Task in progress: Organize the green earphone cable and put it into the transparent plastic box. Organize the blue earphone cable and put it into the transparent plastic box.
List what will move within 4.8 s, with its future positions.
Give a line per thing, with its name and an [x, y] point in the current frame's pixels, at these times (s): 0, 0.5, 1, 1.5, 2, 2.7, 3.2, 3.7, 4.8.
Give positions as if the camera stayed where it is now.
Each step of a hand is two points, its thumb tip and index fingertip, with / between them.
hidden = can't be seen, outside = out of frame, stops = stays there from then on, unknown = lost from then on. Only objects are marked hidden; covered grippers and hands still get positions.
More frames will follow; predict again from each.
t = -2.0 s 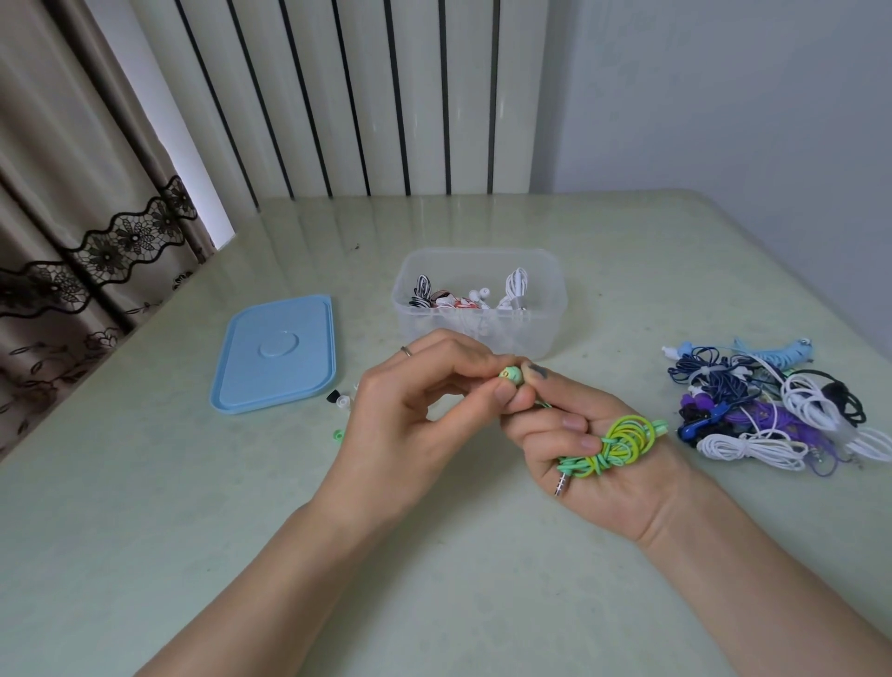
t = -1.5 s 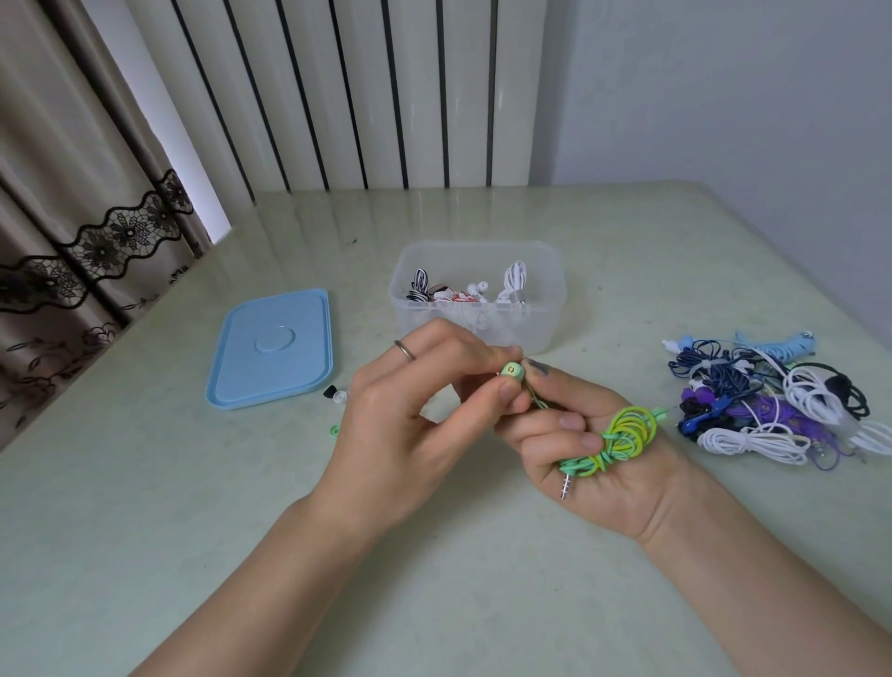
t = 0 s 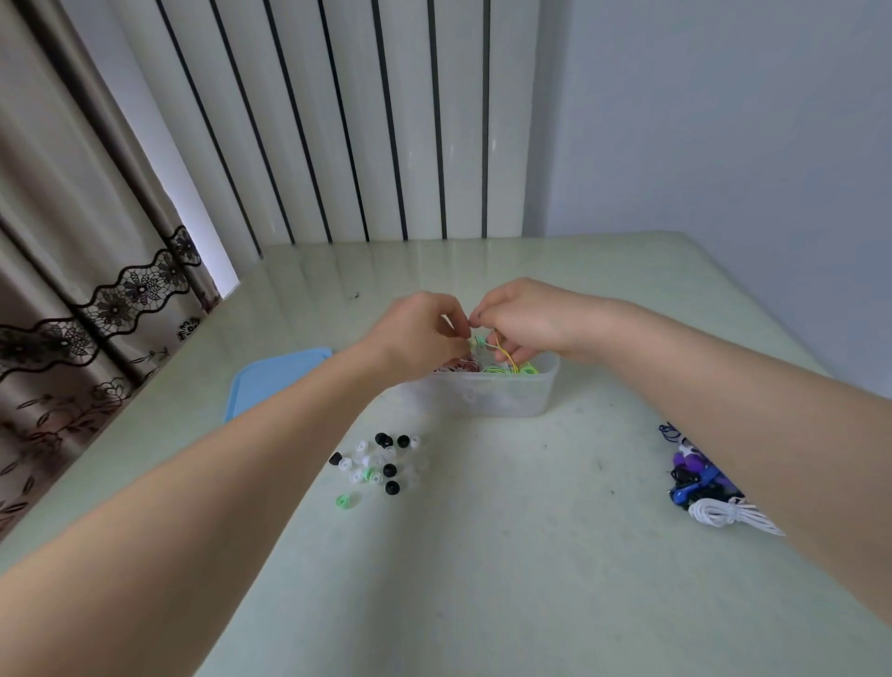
dark blue earphones: [682, 468] [682, 468] [682, 468] [699, 509] [626, 469] [516, 532] [489, 515] stops
black ear tip: [392, 487] [392, 487] [392, 487] [392, 487] [392, 487] [392, 487] [392, 487] [389, 471] [450, 448]
left hand: [461, 345]/[465, 340] [457, 337]/[478, 339] [589, 482]/[596, 461] [577, 532]/[585, 493] [635, 504]/[601, 416] [372, 453]/[402, 434] [376, 473]/[393, 468] [390, 478]/[391, 476] [442, 462]/[437, 456]
right hand: [490, 322]/[476, 335] [555, 306]/[525, 309] [741, 466]/[703, 457] [723, 475]/[737, 485] [621, 342]/[629, 350] [482, 449]/[474, 436] [486, 442]/[466, 430] [477, 453]/[463, 447] [475, 448]/[467, 443]

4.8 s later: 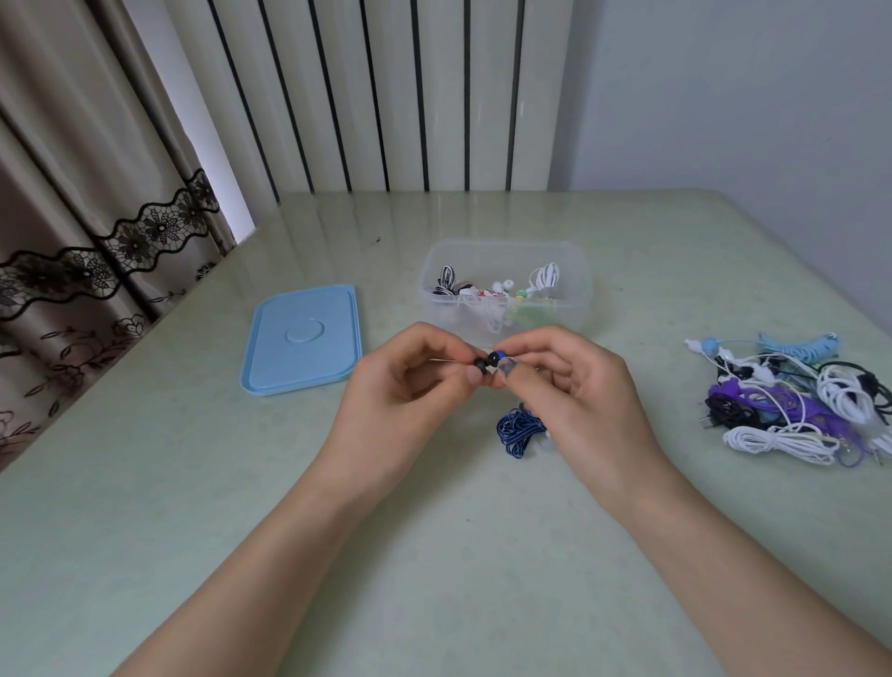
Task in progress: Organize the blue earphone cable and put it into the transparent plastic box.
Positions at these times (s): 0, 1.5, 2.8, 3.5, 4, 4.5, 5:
dark blue earphones: [520, 430] [525, 433] [521, 432] [519, 433] [518, 438] [522, 446] [524, 469]
right hand: [507, 364]/[500, 356] [506, 371]/[503, 380] [511, 367]/[500, 353] [501, 369]/[501, 369] stops

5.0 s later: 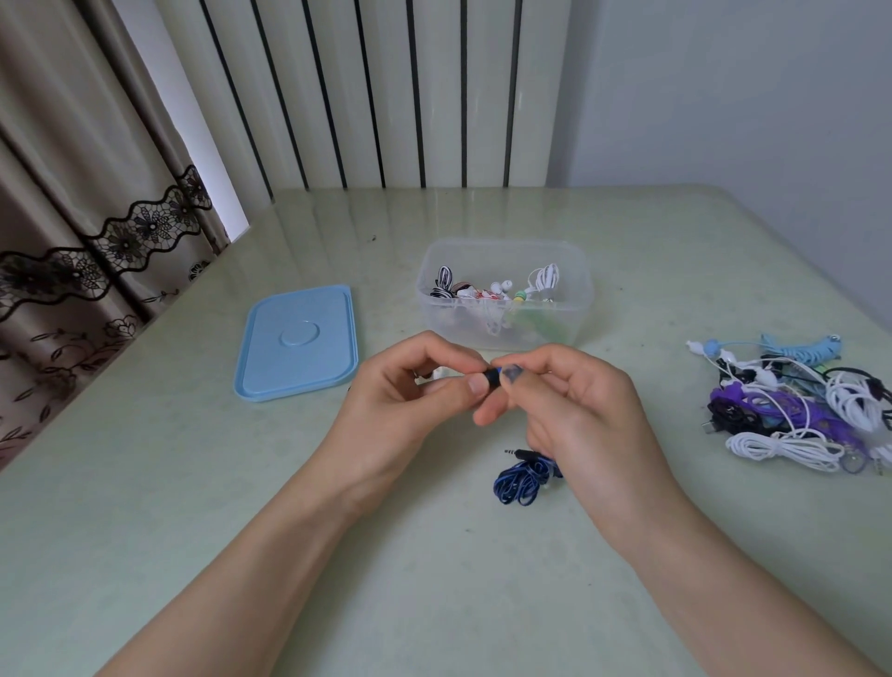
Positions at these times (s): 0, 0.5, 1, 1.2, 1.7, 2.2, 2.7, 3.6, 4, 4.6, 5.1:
dark blue earphones: [524, 479] [519, 482] [513, 478] [514, 480] [516, 482] [520, 482] [515, 485] [506, 484] [512, 485] [519, 474] [525, 449]
black ear tip: [492, 378] [494, 374] [494, 373] [494, 373] [496, 374] [500, 368] [490, 379] [481, 384] [476, 385] [511, 355] [545, 327]
left hand: [481, 384]/[479, 377] [487, 380]/[487, 373] [484, 378]/[483, 378] [491, 378]/[484, 374] [486, 376]/[485, 376] [490, 372]/[498, 381] [482, 386]/[466, 391] [480, 378]/[464, 402] [475, 365]/[480, 387] [471, 418]/[495, 409] [520, 428]/[532, 417]
right hand: [514, 372]/[494, 376] [516, 366]/[497, 371] [514, 367]/[499, 370] [514, 368]/[496, 370] [518, 369]/[495, 377] [521, 369]/[497, 383] [510, 374]/[483, 385] [498, 378]/[480, 400] [497, 381]/[472, 395] [527, 364]/[502, 356] [550, 344]/[540, 322]

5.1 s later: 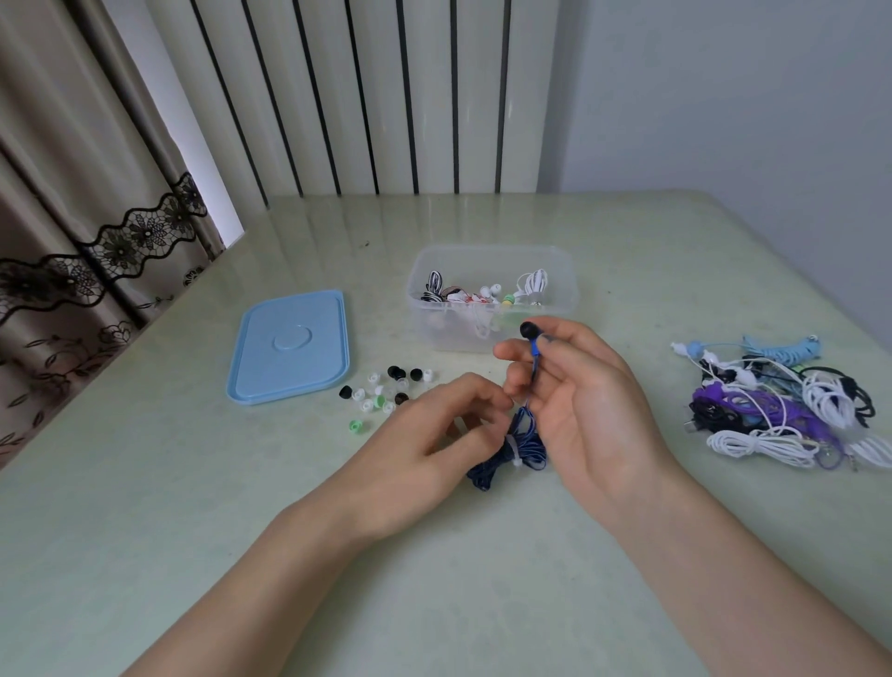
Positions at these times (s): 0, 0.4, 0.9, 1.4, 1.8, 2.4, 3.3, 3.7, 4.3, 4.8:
dark blue earphones: [510, 448] [507, 422] [475, 393] [476, 392] [503, 419] [471, 423] [479, 420] [479, 420] [480, 423] [474, 428]
black ear tip: [530, 329] [530, 354] [539, 369] [549, 385] [557, 400] hidden hidden hidden hidden hidden
black ear tip: [401, 399] hidden hidden hidden hidden hidden [463, 368] [470, 368] [475, 373] [470, 378]
left hand: [505, 428]/[517, 417] [480, 406]/[479, 406] [442, 382]/[448, 391] [445, 385]/[452, 390] [477, 394]/[472, 386] [400, 395]/[406, 394] [453, 365]/[464, 363] [448, 368]/[469, 366] [465, 375]/[474, 372] [459, 372]/[470, 380]
right hand: [535, 346]/[525, 324] [536, 363]/[532, 349] [550, 391]/[542, 371] [530, 412]/[535, 380] [533, 355]/[549, 326] [479, 401]/[481, 379] [491, 379]/[481, 353] [489, 376]/[481, 360] [491, 377]/[491, 356] [486, 384]/[485, 383]

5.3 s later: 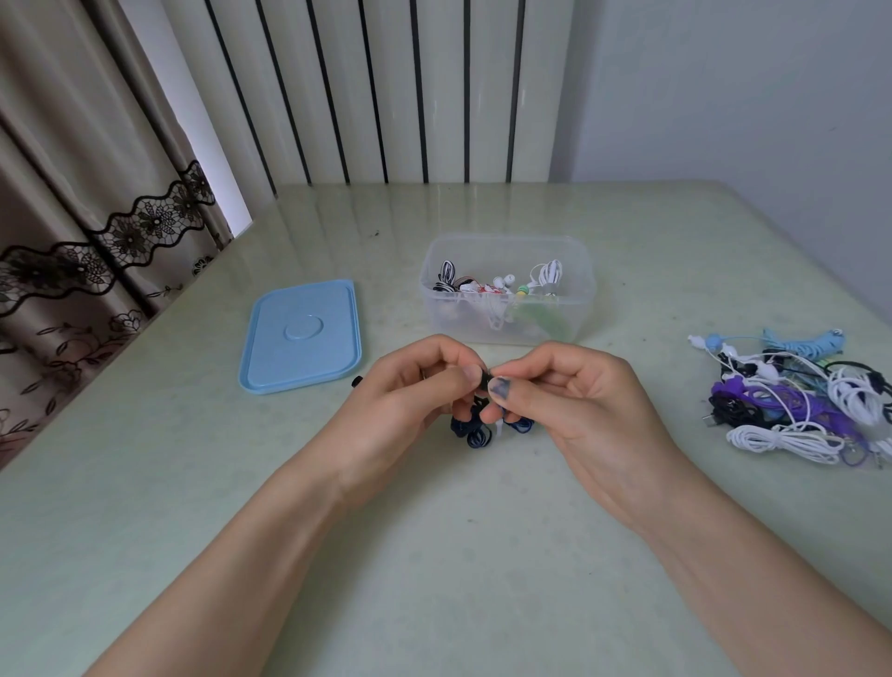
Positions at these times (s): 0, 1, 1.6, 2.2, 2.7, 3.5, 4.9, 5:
dark blue earphones: [485, 426] [479, 432] [474, 426] [480, 429] [481, 421] [483, 406] [515, 280] [517, 278]
left hand: [475, 371]/[481, 386] [490, 376]/[485, 382] [483, 369]/[478, 376] [489, 374]/[492, 374] [488, 376]/[487, 379] [467, 376]/[476, 388] [478, 262]/[487, 264] [485, 242]/[494, 245]
right hand: [494, 385]/[496, 383] [525, 386]/[490, 377] [507, 388]/[489, 368] [504, 388]/[482, 361] [512, 384]/[491, 349] [486, 442]/[470, 395] [558, 256]/[525, 269] [590, 230]/[550, 236]

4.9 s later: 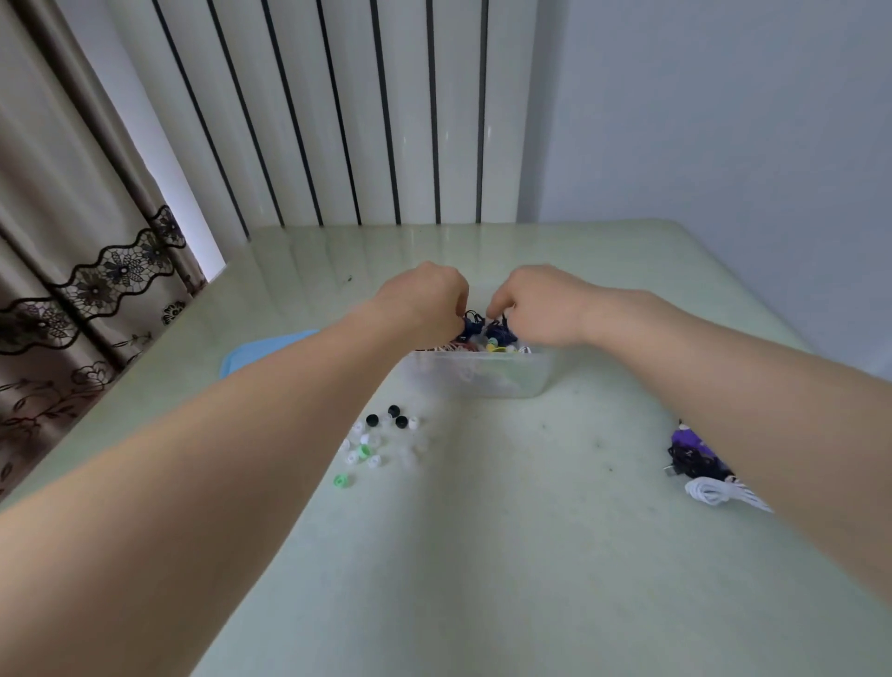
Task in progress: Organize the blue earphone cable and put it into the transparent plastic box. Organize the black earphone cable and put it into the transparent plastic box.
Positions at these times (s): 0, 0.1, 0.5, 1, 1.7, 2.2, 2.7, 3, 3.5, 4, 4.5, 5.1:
white earphones: [725, 493] [725, 493] [725, 493] [707, 492] [581, 384] [507, 469] [451, 435] [445, 449] [467, 457] [456, 452] [449, 455] [449, 453]
white ear tip: [375, 461] [375, 461] [375, 461] [375, 461] [375, 461] [375, 461] [375, 461] [375, 461] [375, 461] [387, 453] [426, 454] [424, 455]
left hand: [448, 314]/[457, 317] [453, 297]/[462, 300] [609, 457]/[601, 436] [577, 484]/[576, 472] [552, 445]/[558, 470] [452, 423]/[464, 451] [392, 381]/[413, 410] [346, 437]/[364, 439] [359, 466]/[369, 447] [376, 452]/[379, 455] [426, 461]/[414, 462] [419, 463]/[418, 457]
right hand: [523, 310]/[494, 320] [551, 288]/[514, 291] [715, 478]/[714, 465] [705, 456]/[715, 473] [576, 357]/[547, 331] [519, 422]/[505, 395] [471, 441]/[452, 424] [455, 447]/[430, 433] [452, 455]/[447, 464] [449, 451]/[443, 454] stops

